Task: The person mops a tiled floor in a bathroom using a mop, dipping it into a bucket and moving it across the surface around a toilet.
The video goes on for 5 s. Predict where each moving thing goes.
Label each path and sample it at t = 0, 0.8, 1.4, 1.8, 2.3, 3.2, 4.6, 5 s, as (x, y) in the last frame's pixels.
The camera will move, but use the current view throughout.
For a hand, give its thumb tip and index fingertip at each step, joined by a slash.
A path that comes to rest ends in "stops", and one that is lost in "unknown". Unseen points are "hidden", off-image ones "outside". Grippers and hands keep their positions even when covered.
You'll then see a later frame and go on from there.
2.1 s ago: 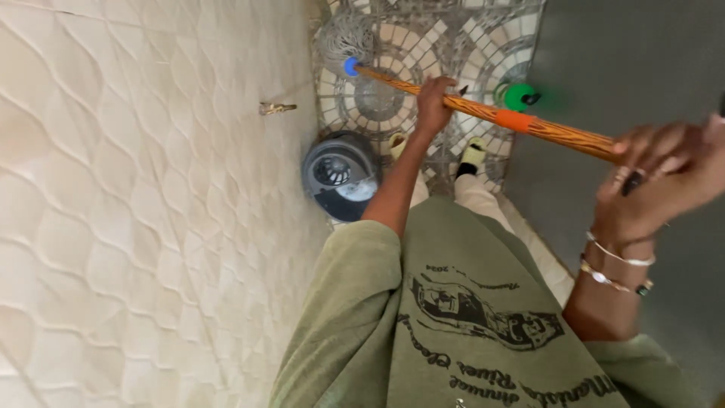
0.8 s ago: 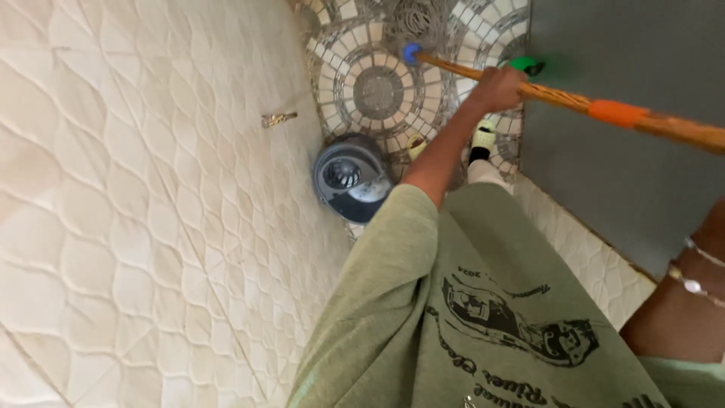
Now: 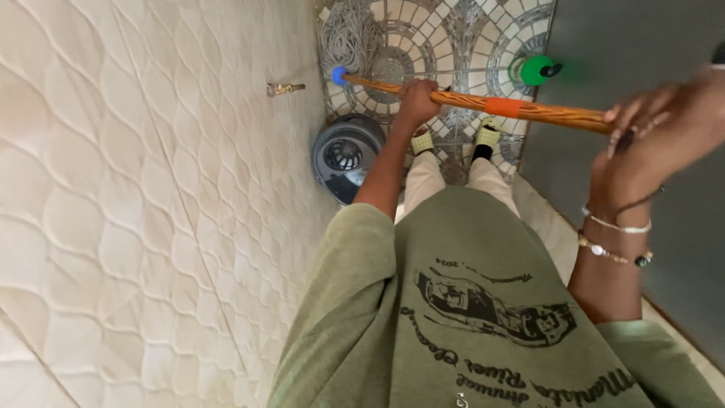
string mop with wooden handle: (444, 99) (511, 102) (450, 112) (432, 120) (426, 99) (429, 90) (393, 211) (397, 204)
left hand: (439, 97)/(437, 92) (508, 89)/(503, 87) (443, 100)/(436, 88) (424, 110)/(423, 105) (419, 100)/(418, 95) (421, 96)/(418, 90) (391, 209)/(386, 200) (399, 189)/(395, 186)
right hand: (692, 96)/(647, 119) outside/(718, 154) outside (663, 132)/(663, 137) (547, 48)/(535, 67) outside (505, 32)/(503, 77) (514, 107)/(514, 135)

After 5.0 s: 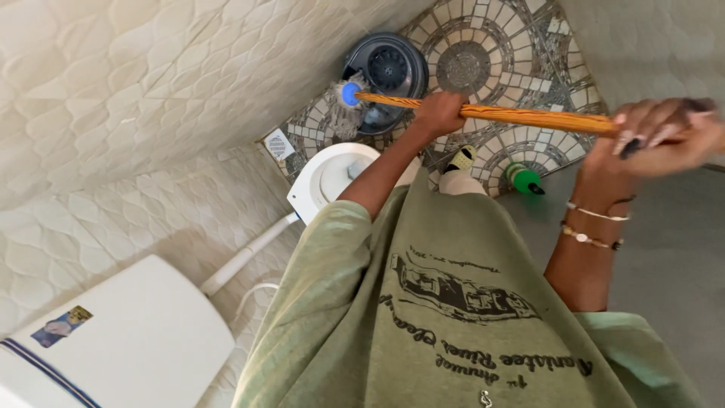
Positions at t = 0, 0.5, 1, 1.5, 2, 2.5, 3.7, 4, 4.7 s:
string mop with wooden handle: (470, 111) (444, 115) (386, 144) (373, 147) (380, 150) (386, 146) (467, 99) (486, 92) (487, 89)
left hand: (460, 115)/(459, 111) (443, 121)/(440, 107) (392, 130)/(399, 119) (370, 138)/(380, 129) (370, 137)/(382, 134) (365, 159)/(380, 156) (471, 101)/(466, 100) (476, 103)/(477, 90) (473, 99)/(469, 98)
right hand: (700, 116)/(660, 136) (480, 118)/(484, 119) (371, 169)/(370, 161) (357, 178)/(367, 173) (367, 185)/(377, 178) (368, 178)/(375, 170) (476, 96)/(478, 102) (526, 78)/(524, 93) (614, 89)/(613, 107)

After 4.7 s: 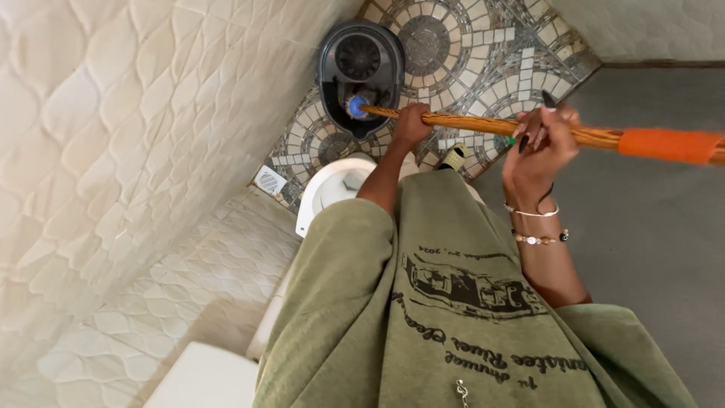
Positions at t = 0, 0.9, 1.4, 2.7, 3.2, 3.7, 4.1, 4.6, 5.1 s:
string mop with wooden handle: (435, 119) (458, 132) (485, 128) (551, 115) (586, 68) outside (593, 13) (614, 46) (605, 105)
left hand: (429, 118)/(425, 119) (439, 139)/(442, 134) (471, 132)/(468, 131) (574, 127)/(566, 114) (626, 78)/(622, 64) (637, 22)/(633, 11) (579, 61)/(599, 14) (584, 74)/(595, 58) (577, 121)/(593, 110)
right hand: (549, 111)/(553, 127) (632, 117)/(623, 140) (546, 106)/(549, 116) outside/(713, 136) outside (684, 5)/(669, 19) outside/(649, 6) outside outside/(700, 217)

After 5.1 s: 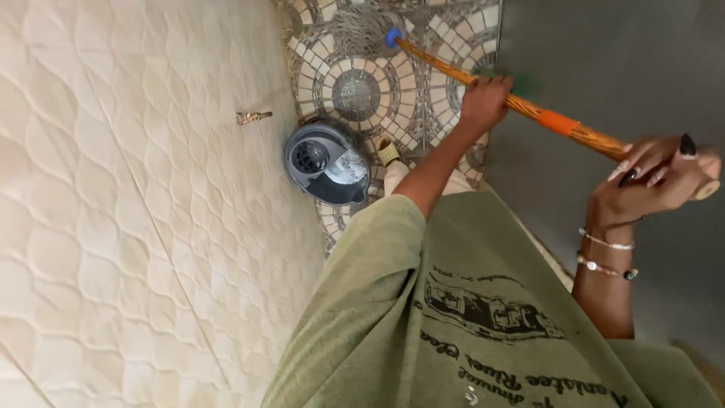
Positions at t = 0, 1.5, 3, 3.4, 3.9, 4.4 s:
string mop with wooden handle: (504, 99) (473, 87) (598, 79) (561, 102) (495, 96) (474, 101)
left hand: (502, 102)/(506, 85) (458, 88)/(457, 81) (581, 80)/(581, 76) (550, 108)/(549, 104) (478, 103)/(479, 99) (457, 100)/(454, 95)
right hand: (693, 150)/(659, 166) (619, 117)/(608, 130) outside outside/(697, 213) (660, 148)/(652, 157) (627, 119)/(624, 130)

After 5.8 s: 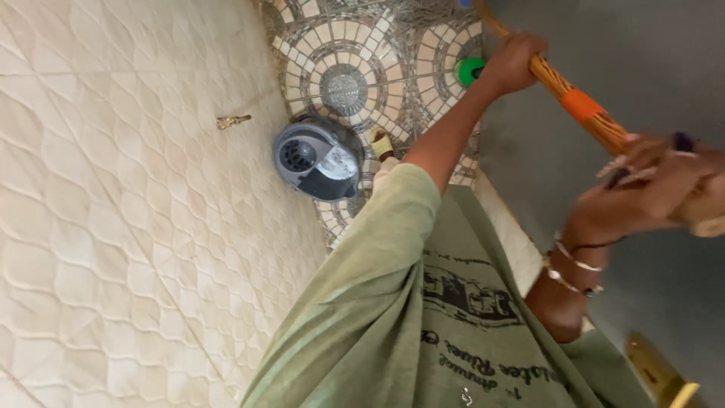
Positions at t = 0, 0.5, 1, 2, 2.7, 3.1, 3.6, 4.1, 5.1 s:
string mop with wooden handle: (536, 66) (510, 88) (418, 77) (457, 91) (511, 90) (493, 104) (441, 108) (410, 120) (534, 125)
left hand: (542, 66)/(543, 51) (510, 90)/(514, 78) (422, 80)/(422, 76) (467, 79)/(461, 77) (510, 91)/(513, 82) (493, 107)/(494, 99) (439, 106)/(441, 100) (420, 91)/(392, 71) (538, 110)/(533, 100)
right hand: (683, 152)/(656, 166) (661, 189)/(631, 193) (582, 112)/(559, 131) (639, 124)/(606, 155) (688, 174)/(654, 198) (666, 194)/(642, 207) (583, 185)/(568, 192) (514, 186)/(508, 205) (632, 224)/(616, 236)

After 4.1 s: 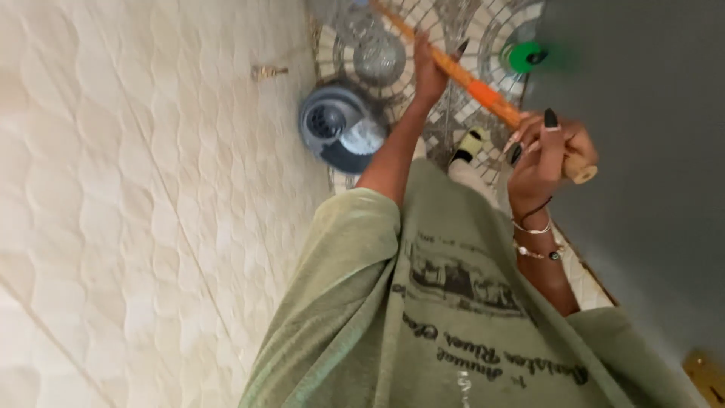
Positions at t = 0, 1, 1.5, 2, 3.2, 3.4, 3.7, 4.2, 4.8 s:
string mop with wooden handle: (449, 66) (580, 81) (544, 110) (472, 108) (545, 143) (524, 156) (495, 162) (496, 168) (490, 148)
left hand: (458, 48)/(432, 23) (579, 80)/(576, 68) (541, 107)/(540, 99) (464, 106)/(464, 100) (546, 136)/(546, 128) (525, 149)/(523, 142) (490, 149)/(488, 146) (491, 143)/(492, 125) (482, 132)/(490, 115)
right hand: (558, 125)/(547, 147) (681, 170)/(659, 185) (723, 201)/(694, 201) (637, 134)/(629, 146) (699, 232)/(666, 211) (677, 229)/(651, 214) (610, 214)/(607, 222) (602, 238)/(601, 252) (594, 214)/(590, 221)

